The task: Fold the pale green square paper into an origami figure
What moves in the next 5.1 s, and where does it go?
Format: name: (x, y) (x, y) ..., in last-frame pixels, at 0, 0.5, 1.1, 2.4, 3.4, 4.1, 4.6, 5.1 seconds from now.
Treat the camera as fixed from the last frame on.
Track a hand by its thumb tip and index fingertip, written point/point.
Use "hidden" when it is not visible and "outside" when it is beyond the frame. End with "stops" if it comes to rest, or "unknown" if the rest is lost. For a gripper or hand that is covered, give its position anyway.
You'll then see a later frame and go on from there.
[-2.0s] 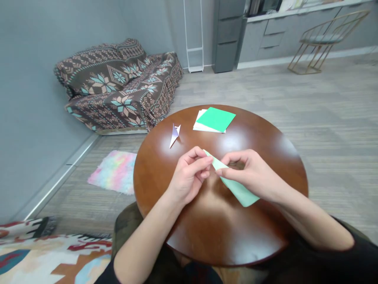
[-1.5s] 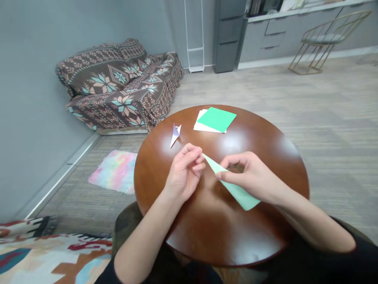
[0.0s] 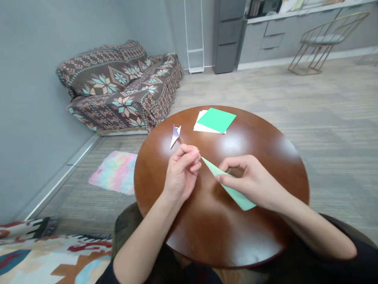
pale green square paper: (234, 189) (238, 187) (232, 190) (234, 180) (231, 180) (230, 186) (228, 187) (227, 188)
left hand: (201, 154)/(193, 158) (215, 159)/(207, 166) (210, 157)/(203, 165) (226, 174)/(226, 153) (221, 166)/(220, 165) (224, 168)/(215, 174) (219, 172)/(212, 176) (218, 173)/(210, 175)
right hand: (219, 180)/(224, 185) (218, 175)/(221, 179) (216, 178)/(220, 180) (229, 160)/(227, 165) (222, 162)/(230, 163) (216, 165)/(224, 167) (216, 162)/(225, 166) (214, 165)/(224, 169)

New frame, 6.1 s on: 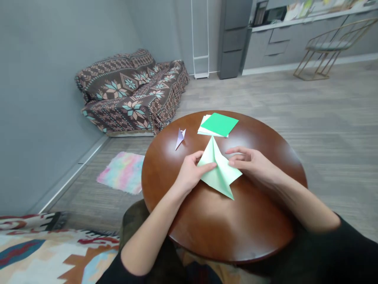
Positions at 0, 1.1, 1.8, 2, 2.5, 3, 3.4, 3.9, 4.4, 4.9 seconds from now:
pale green square paper: (217, 167) (225, 161) (226, 153) (228, 156) (225, 156) (217, 151) (220, 153) (227, 155) stops
left hand: (219, 166)/(214, 159) (212, 156)/(214, 157) (211, 156)/(205, 152) (213, 157)/(208, 157) (221, 167)/(221, 155) (216, 157)/(215, 148) (215, 156)/(216, 149) (222, 166)/(216, 151) (210, 156)/(202, 151) (211, 155)/(206, 152)
right hand: (228, 163)/(226, 155) (245, 147)/(248, 147) (246, 149)/(249, 142) (245, 149)/(247, 144) (244, 148)/(245, 148) (237, 150)/(240, 144) (231, 160)/(233, 157) (237, 152)/(242, 156) (245, 147)/(249, 142) (249, 151)/(246, 149)

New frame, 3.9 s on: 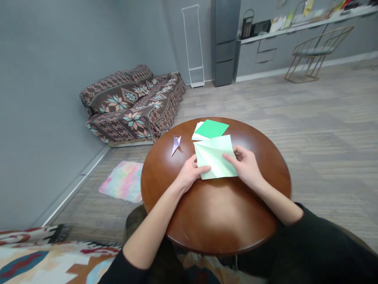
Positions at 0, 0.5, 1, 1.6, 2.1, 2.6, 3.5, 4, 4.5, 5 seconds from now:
pale green square paper: (216, 158) (217, 157) (217, 158) (214, 156) (207, 155) (209, 159) (207, 158) (205, 159) (203, 158) (203, 162)
left hand: (211, 168)/(208, 155) (201, 159)/(195, 155) (202, 159)/(198, 156) (193, 157)/(190, 138) (213, 170)/(205, 157) (209, 169)/(205, 158) (213, 171)/(207, 163) (204, 162)/(199, 165) stops
right hand: (224, 155)/(229, 158) (231, 150)/(236, 145) (234, 153)/(234, 151) (231, 158)/(227, 154) (224, 160)/(220, 156) (226, 162)/(220, 157) (225, 163)/(221, 158) (222, 163)/(223, 164) (215, 171)/(216, 165) (217, 166)/(223, 169)

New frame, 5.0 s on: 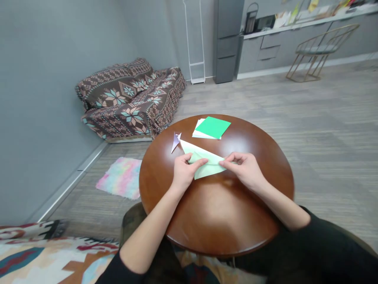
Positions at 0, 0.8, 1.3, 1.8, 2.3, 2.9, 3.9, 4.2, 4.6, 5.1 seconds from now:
pale green square paper: (204, 160) (225, 166) (217, 179) (210, 180) (211, 182) (223, 170) (224, 195) (229, 192) (232, 193) (233, 195)
left hand: (207, 160)/(202, 162) (188, 147)/(189, 138) (221, 174)/(218, 176) (215, 174)/(211, 177) (215, 175)/(211, 179) (224, 164)/(222, 170) (224, 158)/(225, 163) (222, 156)/(222, 159) (221, 158)/(217, 162) (221, 160)/(219, 163)
right hand: (219, 164)/(225, 168) (238, 153)/(244, 140) (227, 166)/(231, 161) (226, 167)/(231, 168) (228, 165)/(234, 168) (227, 156)/(225, 159) (220, 171)/(220, 176) (221, 162)/(223, 170) (219, 164)/(224, 173) (219, 167)/(225, 173)

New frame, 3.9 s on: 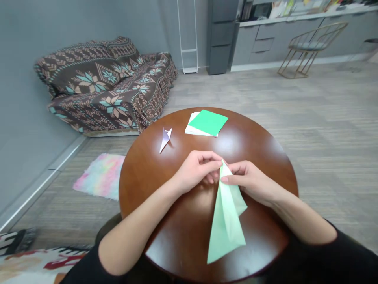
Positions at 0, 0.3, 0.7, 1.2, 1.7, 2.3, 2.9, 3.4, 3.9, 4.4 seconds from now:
pale green square paper: (227, 211) (233, 207) (237, 210) (238, 212) (236, 212) (232, 212) (232, 210) (235, 210) (235, 213) (235, 201)
left hand: (227, 165)/(227, 169) (224, 161)/(223, 164) (223, 164)/(217, 168) (222, 166)/(219, 168) (223, 164)/(221, 167) (224, 165)/(221, 169) (226, 164)/(222, 167) (226, 165)/(223, 168) (217, 154)/(216, 160) (227, 160)/(222, 164)
right hand: (221, 180)/(220, 185) (223, 169)/(224, 177) (220, 171)/(225, 180) (219, 176)/(227, 181) (223, 170)/(226, 179) (222, 173)/(225, 179) (222, 173)/(224, 180) (221, 174)/(226, 179) (220, 177)/(225, 183) (222, 171)/(227, 179)

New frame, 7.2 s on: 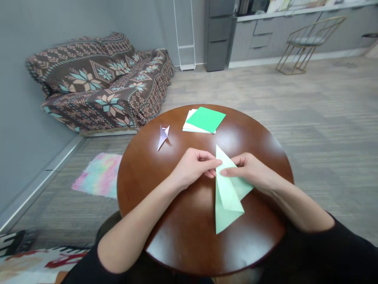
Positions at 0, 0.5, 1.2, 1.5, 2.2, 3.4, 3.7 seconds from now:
pale green square paper: (229, 189) (229, 189) (229, 196) (232, 197) (230, 195) (224, 190) (224, 188)
left hand: (225, 163)/(220, 169) (224, 164)/(219, 169) (222, 157)/(217, 163) (225, 158)/(220, 164) (225, 161)/(218, 167) (214, 152)/(206, 156) (211, 145)/(209, 151)
right hand: (219, 174)/(219, 178) (219, 175)/(219, 178) (219, 172)/(222, 173) (221, 167)/(227, 170) (222, 169)/(226, 171) (221, 175)/(230, 177) (220, 175)/(228, 177)

